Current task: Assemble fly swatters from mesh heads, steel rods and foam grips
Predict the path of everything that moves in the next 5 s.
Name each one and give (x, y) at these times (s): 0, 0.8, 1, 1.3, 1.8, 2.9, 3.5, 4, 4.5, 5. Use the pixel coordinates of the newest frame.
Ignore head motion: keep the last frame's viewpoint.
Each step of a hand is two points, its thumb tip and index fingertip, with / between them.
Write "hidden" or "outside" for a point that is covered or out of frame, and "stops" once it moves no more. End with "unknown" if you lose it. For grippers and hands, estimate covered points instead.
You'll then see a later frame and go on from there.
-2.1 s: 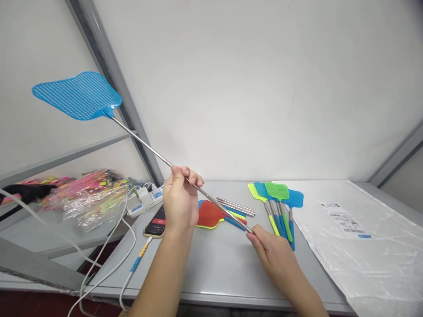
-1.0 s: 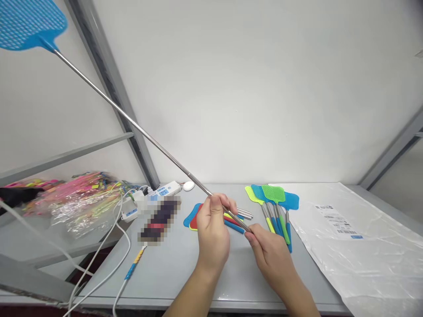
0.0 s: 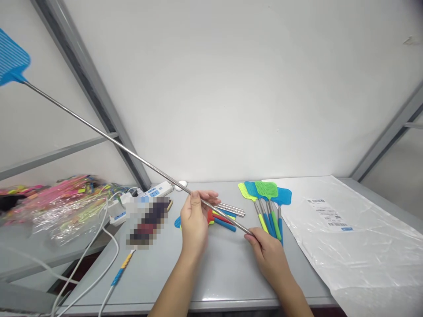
blue mesh fly swatter with steel rod: (116, 143) (149, 167) (139, 156) (142, 155) (141, 178) (183, 202) (139, 185) (178, 168) (171, 180) (165, 182)
blue foam grip: hidden hidden hidden hidden hidden hidden (231, 226) (242, 235) (239, 225) (241, 224)
left hand: (195, 191)/(206, 197) (219, 210)/(227, 216) (216, 207)/(223, 214) (194, 193)/(201, 198) (105, 158)/(122, 163) (169, 182)/(183, 178) (182, 193)/(191, 206) (215, 187)/(221, 202) (201, 182)/(209, 193) (194, 180)/(201, 192)
right hand: (248, 235)/(248, 241) (246, 236)/(243, 241) (244, 236)/(242, 245) (246, 239)/(247, 250) (246, 240)/(247, 250) (247, 236)/(250, 248) (227, 234)/(229, 228) (235, 233)/(239, 228) (234, 224)/(230, 226) (234, 223)/(232, 223)

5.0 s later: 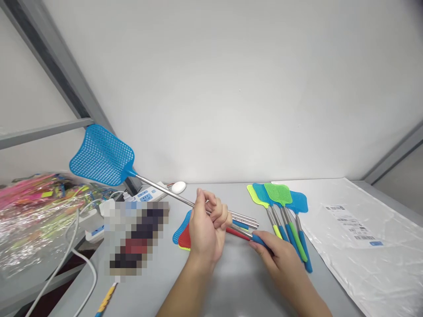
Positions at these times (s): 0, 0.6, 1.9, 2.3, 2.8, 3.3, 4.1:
blue mesh fly swatter with steel rod: (162, 189) (190, 179) (203, 184) (222, 196) (203, 211) (207, 206) (253, 220)
left hand: (203, 189)/(214, 205) (243, 205)/(236, 224) (242, 209)/(241, 233) (215, 200)/(226, 205) (168, 187)/(169, 185) (187, 185)/(186, 185) (248, 210)/(253, 223)
right hand: (253, 243)/(248, 240) (255, 241)/(248, 238) (253, 242)/(257, 252) (256, 245)/(262, 256) (250, 252)/(252, 257) (256, 248)/(255, 250) (273, 251)/(268, 255)

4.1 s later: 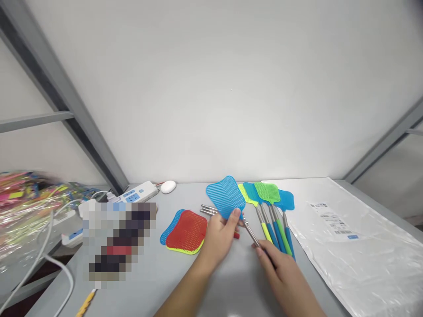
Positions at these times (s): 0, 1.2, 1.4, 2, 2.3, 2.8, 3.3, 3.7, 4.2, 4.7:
blue mesh fly swatter with steel rod: (242, 219) (283, 211) (279, 207) (280, 211) stops
telescopic steel rod: hidden hidden hidden (226, 218) (226, 214) (236, 189) (258, 191) (256, 190) (255, 190) (260, 203)
red foam grip: (236, 235) (236, 235) (236, 235) (236, 235) (232, 239) (249, 244) (231, 228) (233, 226) (237, 228) hidden
left hand: (237, 209)/(242, 222) (258, 230)/(249, 247) (239, 225)/(233, 234) (206, 216)/(204, 216) (229, 236)/(224, 235) (251, 246)/(247, 248) (239, 221)/(239, 228) (241, 223)/(240, 233) (243, 225)/(244, 234) (249, 232)/(244, 245)
right hand: (261, 248)/(256, 252) (280, 214)/(286, 210) (265, 210)/(268, 206) (228, 210)/(230, 215) (229, 212)/(229, 215) (238, 192)/(235, 193) (249, 198)/(255, 191) (248, 205)/(254, 197) (247, 209)/(252, 202) (257, 186)/(253, 193)

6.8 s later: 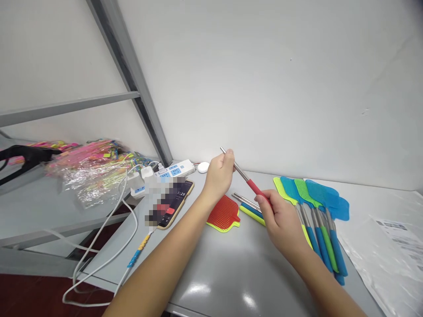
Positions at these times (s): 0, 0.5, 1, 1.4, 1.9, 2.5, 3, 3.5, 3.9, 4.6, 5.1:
red mesh swatter head: (224, 212) (224, 212) (224, 212) (229, 220) (227, 213) (227, 206) (227, 200) (213, 196) (213, 206) (218, 206) (222, 190)
telescopic steel rod: (236, 166) (237, 173) (231, 179) (254, 191) (257, 223) (258, 218) (259, 208) (252, 203) (254, 207) (254, 211) (262, 202)
red foam grip: (256, 189) (252, 193) (245, 204) (271, 207) (280, 228) (283, 224) (285, 217) hidden hidden hidden hidden
left hand: (232, 148)/(231, 168) (236, 155)/(237, 177) (236, 165)/(234, 186) (246, 195)/(240, 205) (233, 230)/(237, 202) (232, 222)/(239, 197) (233, 212)/(241, 193) (210, 179)/(207, 173) (216, 184)/(217, 180) (223, 187)/(221, 186) (225, 173)/(226, 167)
right hand: (258, 198)/(255, 203) (254, 200)/(254, 212) (247, 202)/(243, 219) (259, 206)/(268, 220) (271, 228)/(278, 241) (275, 222)/(275, 233) (277, 213)/(277, 225) (271, 209)/(265, 213) (274, 212)/(265, 211) (276, 216)/(268, 216) (274, 208)/(269, 201)

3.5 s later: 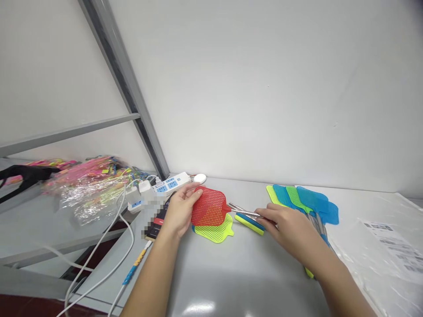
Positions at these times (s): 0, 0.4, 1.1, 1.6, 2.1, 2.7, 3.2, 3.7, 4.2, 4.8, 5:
red mesh swatter head: (209, 207) (208, 216) (213, 216) (216, 201) (219, 174) (211, 167) (235, 171) (227, 166) (245, 174) (219, 152) (238, 146)
telescopic steel rod: (246, 212) (248, 216) (248, 220) (256, 211) (249, 200) (237, 196) (254, 209) (248, 209) (261, 231) (246, 231) (252, 218)
red foam grip: hidden hidden hidden hidden (267, 217) (257, 215) (277, 255) (272, 254) (275, 274) (264, 284) (264, 279)
left hand: (205, 190)/(203, 186) (211, 196)/(212, 192) (217, 198)/(216, 197) (219, 184)/(220, 178) (224, 177)/(234, 182) (220, 172)/(230, 178) (246, 187)/(256, 201) (238, 181)/(245, 193) (253, 190)/(263, 206) (230, 177)/(235, 189) (247, 188)/(253, 202)
right hand: (263, 217)/(258, 222) (266, 219)/(258, 219) (269, 223)/(262, 224) (267, 216)/(262, 209) (257, 212)/(254, 208) (248, 209)/(246, 219) (251, 204)/(251, 220) (247, 204)/(248, 223) (254, 199)/(254, 222) (238, 214)/(244, 239) (247, 207)/(252, 230)

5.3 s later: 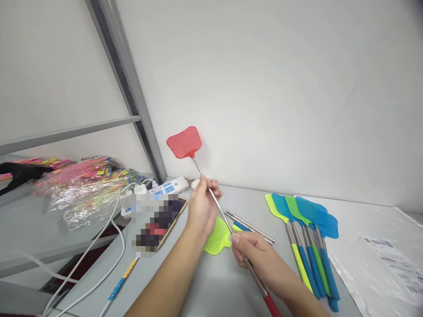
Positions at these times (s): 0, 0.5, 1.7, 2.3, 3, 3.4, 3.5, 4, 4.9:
red mesh swatter head: (184, 143) (193, 123) (175, 106) (165, 84) (156, 68) (143, 68) (133, 29) (134, 0) (152, 47)
telescopic steel rod: (229, 227) (243, 214) (235, 218) (233, 204) (230, 191) (222, 189) (218, 174) (218, 155) (200, 140)
red foam grip: (272, 306) (293, 305) (286, 316) outside (313, 309) (308, 312) (300, 303) (295, 270) (288, 271)
left hand: (209, 175)/(213, 187) (238, 200)/(252, 219) (223, 191)/(236, 206) (216, 167)/(226, 188) (228, 182)/(242, 194) (229, 190)/(241, 209) (228, 184)/(240, 203) (234, 165)/(244, 185) (260, 226)/(269, 237)
right hand: (233, 233)/(245, 261) (249, 225)/(259, 253) (247, 245)/(256, 266) (249, 234)/(260, 259) (260, 235)/(263, 261) (251, 231)/(259, 255) (254, 235)/(264, 260) (284, 266)/(289, 288) (283, 268)/(276, 273)

